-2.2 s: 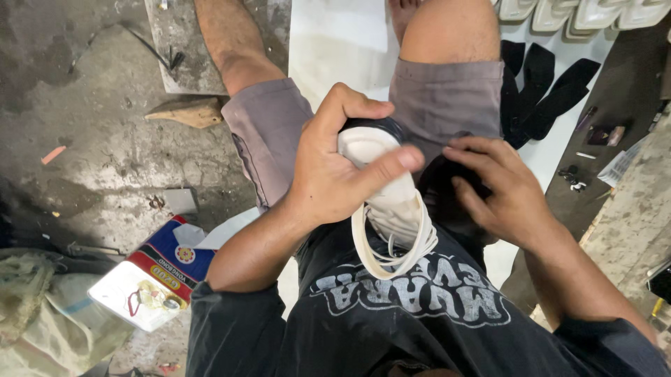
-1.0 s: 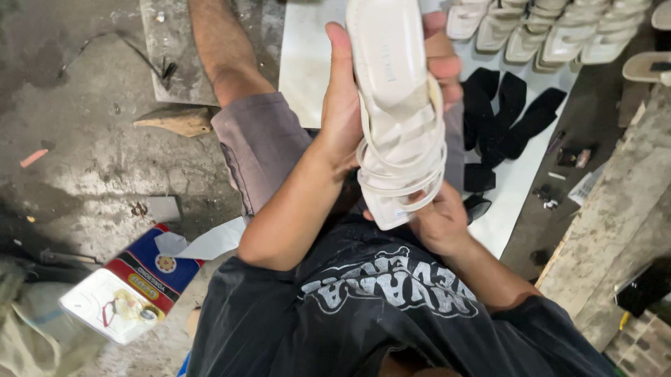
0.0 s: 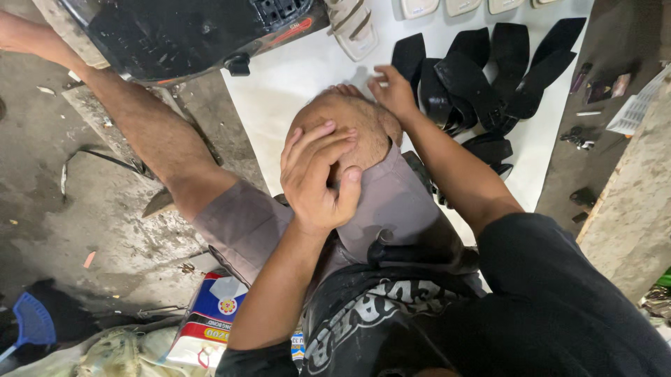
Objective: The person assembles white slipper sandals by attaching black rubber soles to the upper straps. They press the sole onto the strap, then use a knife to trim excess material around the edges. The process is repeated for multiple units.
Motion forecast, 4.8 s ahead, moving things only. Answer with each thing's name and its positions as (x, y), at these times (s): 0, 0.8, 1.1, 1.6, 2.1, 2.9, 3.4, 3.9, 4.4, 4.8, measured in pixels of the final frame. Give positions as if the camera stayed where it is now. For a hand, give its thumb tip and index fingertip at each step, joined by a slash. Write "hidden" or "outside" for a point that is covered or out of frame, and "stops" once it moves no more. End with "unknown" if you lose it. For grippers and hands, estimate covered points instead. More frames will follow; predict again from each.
white strappy sandal with black sole: (351, 23) (381, 28) (488, 22) (501, 19) (530, 13) hidden hidden hidden hidden hidden
black rubber sole: (204, 31) (204, 31) (204, 31) (204, 31) (204, 31) (204, 31) (204, 31) (204, 31) outside outside
left hand: (357, 162)/(350, 146) (347, 160)/(341, 146) (346, 163)/(340, 149) (348, 162)/(342, 148) (352, 164)/(348, 147) (353, 266)/(341, 250) (184, 376)/outside outside (59, 137)/outside (62, 119)/outside
right hand: (364, 79)/(374, 60) (389, 57)/(402, 24) (499, 21)/outside unknown

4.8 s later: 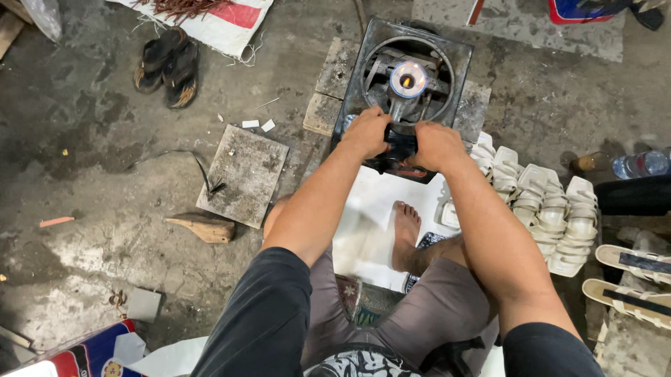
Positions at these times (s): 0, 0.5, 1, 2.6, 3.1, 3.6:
white strappy sandal upper with tan underside: (631, 302) (631, 302) (631, 302) (631, 302) (631, 269) (630, 228)
black rubber sole: (402, 138) (408, 135) (431, 91) (466, 288) (509, 319) (509, 319)
left hand: (386, 148)/(391, 122) (388, 146)/(388, 123) (401, 119)/(397, 74) (440, 264)/(431, 267) (414, 246)/(412, 247) (539, 212)/(538, 222)
right hand: (404, 165)/(417, 134) (411, 158)/(426, 142) (445, 123)/(469, 112) outside unknown

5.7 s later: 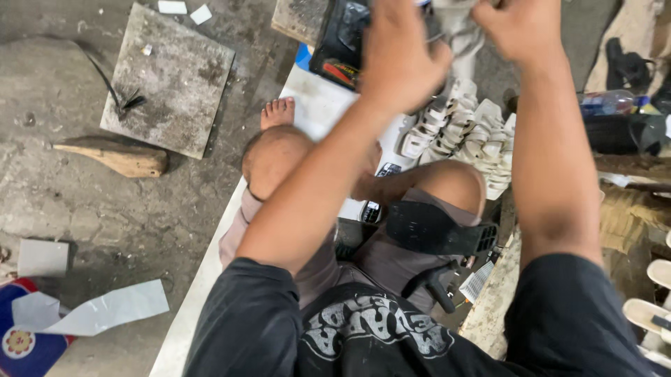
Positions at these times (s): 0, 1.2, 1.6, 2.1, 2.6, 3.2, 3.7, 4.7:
white strappy sandal upper with tan underside: (459, 31) (354, 281) (358, 275) (369, 282) (364, 277) (363, 280) (367, 274) (386, 252)
black rubber sole: (440, 230) (426, 246) (486, 298) (399, 331) (386, 305) (384, 306) (383, 306) (386, 281)
left hand: (451, 55)/outside (348, 265)/(341, 226) (347, 257)/(346, 227) (346, 275)/(367, 245) (353, 289)/(378, 254) (356, 292)/(380, 257) (382, 314)/(381, 259) (330, 271)/(315, 233)

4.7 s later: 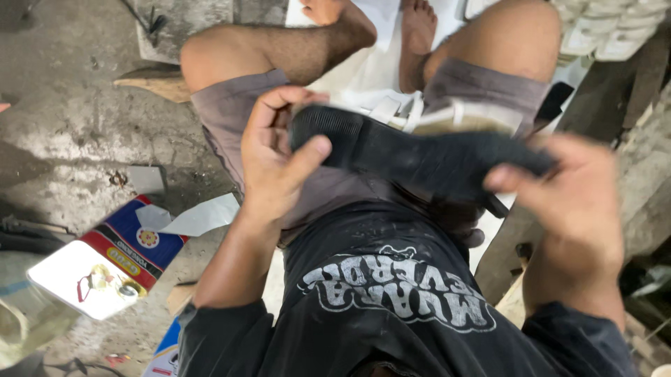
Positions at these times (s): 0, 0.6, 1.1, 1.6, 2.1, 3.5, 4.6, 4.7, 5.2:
white strappy sandal upper with tan underside: (419, 115) (418, 126) (433, 110) (432, 146) (421, 137) (421, 112) (419, 133) (423, 125) (562, 153)
black rubber sole: (419, 155) (437, 155) (449, 131) (436, 172) (417, 168) (478, 114) (451, 129) (461, 122) (607, 171)
left hand: (330, 144)/(310, 95) (426, 190)/(410, 149) (429, 177)/(414, 135) (426, 173)/(427, 135) (395, 156)/(398, 132) (468, 132)/(465, 121) (458, 147)/(451, 131) (459, 144)/(453, 128) (536, 263)/(562, 215)
right hand: (484, 179)/(497, 164) (462, 126)/(475, 109) (485, 103)/(499, 92) (459, 156)/(468, 143) (459, 150)/(478, 136) (510, 133)/(523, 121) (507, 158)/(506, 128) (514, 155)/(515, 125) (568, 279)/(615, 221)

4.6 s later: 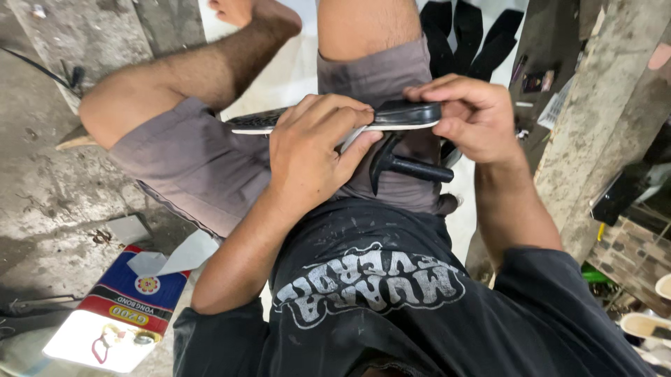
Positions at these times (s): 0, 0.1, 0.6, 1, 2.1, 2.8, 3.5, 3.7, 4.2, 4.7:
white strappy sandal upper with tan underside: (341, 127) (340, 119) (423, 148) (398, 155) (372, 184) (282, 164) (335, 196) (336, 198) (338, 202) (345, 209)
black rubber sole: (372, 113) (376, 105) (474, 156) (439, 164) (361, 147) (242, 131) (317, 158) (318, 160) (323, 164) (333, 171)
black-handled hammer: (407, 167) (407, 167) (407, 167) (407, 167) (407, 167) (407, 167) (428, 190) (425, 191) (430, 187) (439, 191)
left hand: (379, 133)/(367, 119) (378, 130)/(366, 116) (443, 259)/(440, 213) (412, 262)/(396, 222) (377, 181)/(350, 156) (223, 173)/(132, 125) (341, 191)/(309, 138) (343, 193)/(310, 144) (350, 198)/(315, 148) (361, 203)/(327, 152)
right hand: (440, 126)/(432, 94) (443, 122)/(437, 90) (473, 271)/(492, 209) (432, 265)/(430, 217) (369, 161)/(377, 137) (429, 144)/(421, 116) (382, 191)/(386, 172) (378, 190)/(377, 172) (382, 191)/(380, 174) (385, 196)/(382, 179)

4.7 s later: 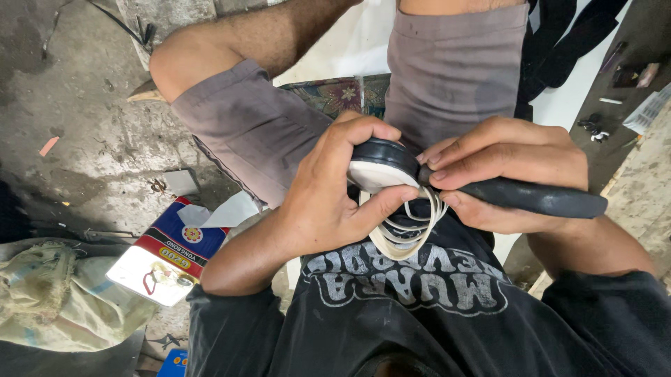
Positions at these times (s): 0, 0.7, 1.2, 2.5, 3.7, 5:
white strappy sandal upper with tan underside: (393, 199) (401, 206) (411, 215) (390, 205) (380, 181) (366, 145)
black rubber sole: (386, 156) (399, 162) (409, 171) (386, 166) (348, 136) (387, 151)
black-handled hammer: (508, 193) (529, 197) (551, 208) (511, 227) (532, 145) (448, 201)
left hand: (412, 195)/(382, 134) (421, 203)/(398, 143) (426, 211)/(411, 149) (410, 195)/(396, 147) (341, 163)/(302, 111) (382, 199)/(353, 93)
right hand: (442, 191)/(441, 171) (450, 200)/(446, 178) (460, 205)/(453, 182) (430, 192)/(439, 183) (448, 175)/(431, 152) (407, 202)/(407, 187)

